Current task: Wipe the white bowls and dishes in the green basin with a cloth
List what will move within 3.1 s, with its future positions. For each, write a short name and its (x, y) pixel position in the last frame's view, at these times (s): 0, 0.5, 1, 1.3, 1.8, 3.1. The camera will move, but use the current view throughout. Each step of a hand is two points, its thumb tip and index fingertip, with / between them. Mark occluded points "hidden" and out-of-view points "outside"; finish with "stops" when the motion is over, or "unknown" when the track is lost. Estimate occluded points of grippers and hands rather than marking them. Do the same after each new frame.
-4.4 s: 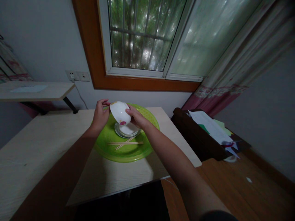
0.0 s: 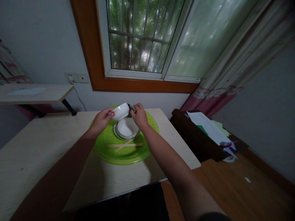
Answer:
grey-blue cloth: (131, 108) (128, 106) (129, 106) (126, 105) (116, 108) (122, 106)
right hand: (131, 110)/(129, 108) (121, 120)/(127, 101) (120, 116)/(127, 102) (120, 115)/(124, 102) (117, 119)/(111, 114) (120, 115)/(116, 105)

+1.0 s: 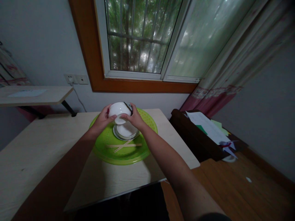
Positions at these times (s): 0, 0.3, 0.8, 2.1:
grey-blue cloth: (129, 107) (125, 106) (115, 108) (121, 106)
left hand: (119, 117)/(114, 105) (119, 118)/(112, 108) (117, 119)/(109, 109) (118, 118)/(109, 108)
right hand: (119, 116)/(126, 103) (119, 115)/(123, 102) (116, 120)/(110, 115) (119, 115)/(116, 106)

